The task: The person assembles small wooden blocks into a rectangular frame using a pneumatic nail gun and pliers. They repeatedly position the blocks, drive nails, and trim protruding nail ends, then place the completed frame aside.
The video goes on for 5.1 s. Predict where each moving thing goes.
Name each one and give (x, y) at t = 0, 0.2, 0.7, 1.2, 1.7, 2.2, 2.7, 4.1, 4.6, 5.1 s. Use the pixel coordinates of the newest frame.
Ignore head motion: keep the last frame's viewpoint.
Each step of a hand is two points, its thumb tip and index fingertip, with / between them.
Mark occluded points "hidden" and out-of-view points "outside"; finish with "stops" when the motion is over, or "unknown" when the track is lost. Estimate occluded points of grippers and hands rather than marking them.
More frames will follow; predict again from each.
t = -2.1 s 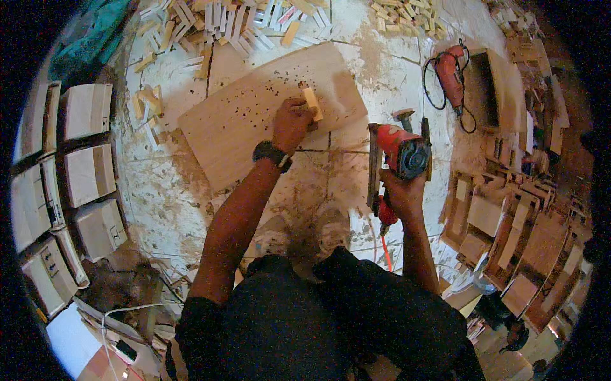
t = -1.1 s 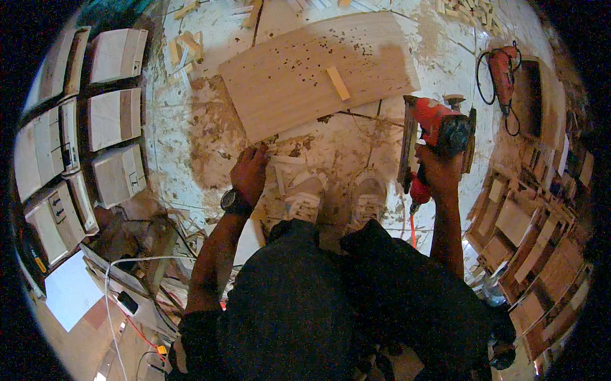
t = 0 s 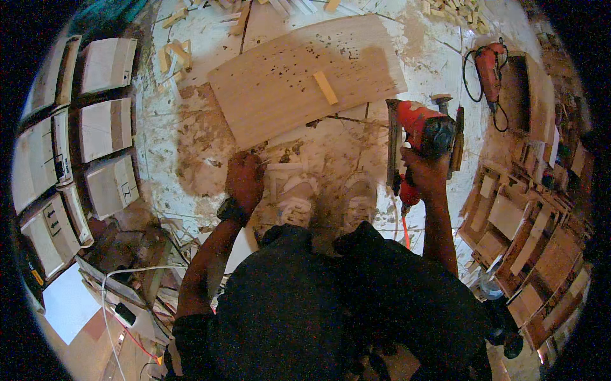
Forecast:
red pneumatic nail gun: (418, 136) (419, 137) (401, 129) (378, 116) (360, 104) (354, 105) (391, 103) (394, 124) (367, 114) (364, 111)
thin white strip: hidden (260, 154) (314, 88) (316, 88) (313, 87) (315, 88) (319, 87) (310, 87) stops
left hand: (260, 166)/(255, 157) (273, 148)/(268, 139) (310, 93)/(308, 86) (313, 91)/(309, 82) (314, 88)/(309, 78) (316, 89)/(311, 79) (317, 88)/(312, 80) (312, 106)/(311, 108) stops
right hand: (404, 152)/(413, 141) (404, 151)/(411, 139) (389, 147)/(394, 132) (367, 133)/(373, 125) (351, 125)/(353, 112) (345, 127)/(346, 115) (376, 123)/(382, 112) (381, 145)/(385, 132) (357, 136)/(361, 128) (357, 132)/(358, 120)

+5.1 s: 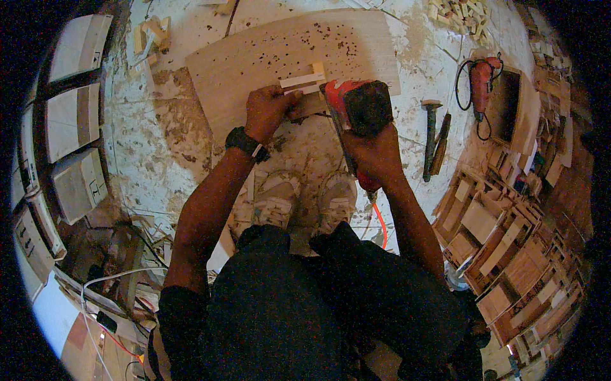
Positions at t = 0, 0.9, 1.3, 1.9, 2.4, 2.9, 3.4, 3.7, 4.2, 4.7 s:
red pneumatic nail gun: (358, 114) (359, 113) (373, 118) (414, 144) (428, 144) (421, 148) (408, 165) stops
dark metal pliers: (441, 144) (441, 144) (441, 144) (441, 144) (441, 144) (441, 144) (441, 144) (441, 144) (441, 144) (441, 129)
yellow wooden block with white strip: hidden hidden hidden hidden (141, 66) (141, 66) (147, 82) (150, 90) (315, 121) (415, 142)
left hand: (299, 96)/(293, 99) (302, 94)/(296, 99) (299, 89)/(297, 94) outside (171, 208)/(161, 205) (164, 111)/(153, 105) (158, 82)/(143, 77) (155, 97)/(145, 98) (278, 93)/(287, 84) (358, 98)/(365, 100)
right hand: (348, 137)/(350, 122) (347, 133)/(349, 118) (359, 132)/(363, 122) (399, 151)/(411, 137) (421, 145)/(420, 139) (414, 152)/(421, 142) (403, 168)/(398, 167) (398, 165)/(392, 157) (405, 163)/(406, 163) (436, 125)/(451, 125)

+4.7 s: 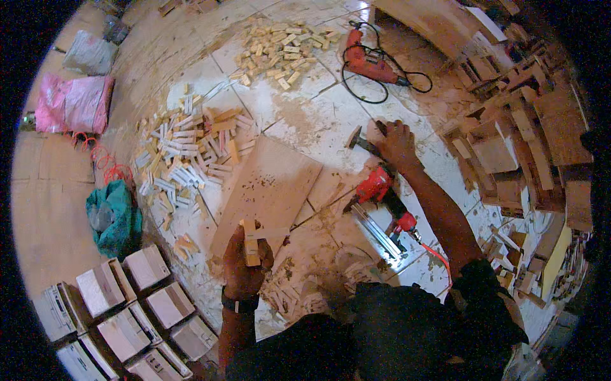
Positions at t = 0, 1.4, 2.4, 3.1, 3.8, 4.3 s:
dark metal pliers: (389, 135) (303, 270) (305, 280) (304, 279) (301, 268) (294, 273)
yellow wooden block with white strip: (251, 244) (256, 240) (272, 245) (267, 247) (245, 253) (256, 248)
left hand: (249, 233)/(259, 226) (248, 230)/(259, 223) (266, 241)/(274, 234) (259, 242)/(266, 239) (233, 248)/(242, 241) (248, 249)/(250, 241)
right hand: (380, 140)/(390, 123) (329, 294)/(312, 283) (325, 306)/(304, 292) (324, 305)/(312, 292) (322, 285)/(296, 256) (320, 294)/(295, 266)

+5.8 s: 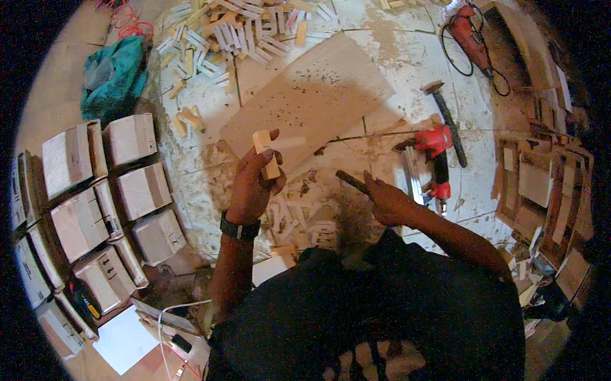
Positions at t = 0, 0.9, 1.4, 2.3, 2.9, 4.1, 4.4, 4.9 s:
red pneumatic nail gun: (432, 157) (432, 157) (433, 153) (423, 162) (419, 152) (388, 124) (374, 114) (336, 106)
dark metal pliers: (362, 187) (471, 110) (472, 124) stops
yellow wooden block with white strip: (266, 155) (325, 110) (328, 116) (340, 111) stops
thin white strip: hidden hidden hidden (276, 192) (316, 115) (335, 114) stops
left hand: (266, 148)/(274, 140) (318, 121)/(318, 103) (320, 119)/(327, 109) (285, 200)/(279, 194) (309, 122)/(308, 119) (330, 117)/(328, 119) stops
right hand: (376, 209)/(364, 178) (464, 118)/(471, 109) (445, 153)/(451, 149) (431, 174)/(428, 161) (427, 181)/(428, 151) (404, 158)/(406, 135) (392, 149)/(394, 127) (363, 139)/(364, 122)

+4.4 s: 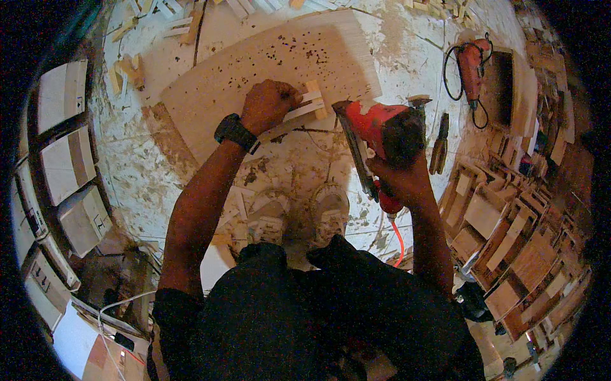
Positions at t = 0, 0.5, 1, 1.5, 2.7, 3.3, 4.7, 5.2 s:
red pneumatic nail gun: (384, 139) (357, 121) (354, 121) (348, 121) (404, 169) (385, 161) (390, 160) (390, 160)
dark metal pliers: (440, 144) (440, 144) (440, 144) (440, 144) (440, 144) (440, 144) (441, 137) (387, 159)
yellow wooden block with white strip: hidden hidden hidden hidden hidden (128, 70) (273, 132) (295, 133)
left hand: (299, 99)/(295, 99) (301, 101)/(295, 98) (303, 101)/(298, 101) (305, 101)/(299, 102) (212, 96)/(207, 86) (142, 71)/(123, 81) (245, 101)/(287, 124) (284, 110)/(302, 132)
right hand: (369, 163)/(376, 137) (344, 146)/(348, 125) (344, 147)/(348, 129) (335, 143)/(346, 125) (398, 176)/(397, 165) (385, 168)/(377, 158) (433, 143)/(440, 143) (387, 200)/(377, 172)

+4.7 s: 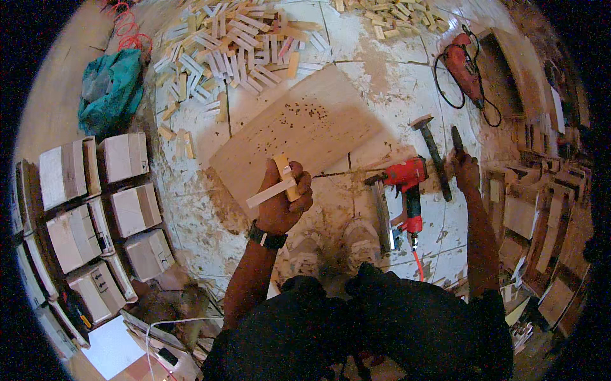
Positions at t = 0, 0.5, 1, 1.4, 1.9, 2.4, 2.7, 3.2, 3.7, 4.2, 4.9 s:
dark metal pliers: (459, 150) (389, 183) (340, 222) (346, 236) (343, 242) (346, 235) (333, 223) (320, 233) (323, 260) (343, 227) (316, 258)
yellow wooden block with white strip: (286, 178) (302, 177) (309, 183) (319, 198) (316, 203) (283, 192) (270, 194) (287, 197) (297, 223) (282, 243) (287, 222)
left hand: (263, 159)/(295, 171) (289, 161)/(310, 176) (303, 178)/(311, 189) (314, 195)/(318, 199) (309, 199)/(306, 215) (278, 201)/(277, 181) (272, 204)/(268, 184) (291, 204)/(284, 195) (293, 225)/(291, 239) (276, 238)/(275, 242) (288, 239)/(280, 220)
right hand: (455, 159)/(462, 157) (400, 220)/(391, 198) (355, 258)/(342, 239) (360, 271)/(345, 248) (349, 273)/(339, 265) (349, 271)/(343, 254) (344, 256)/(338, 239) (336, 267)/(325, 251) (331, 287)/(324, 281) (332, 260)/(329, 247) (334, 287)/(319, 279)

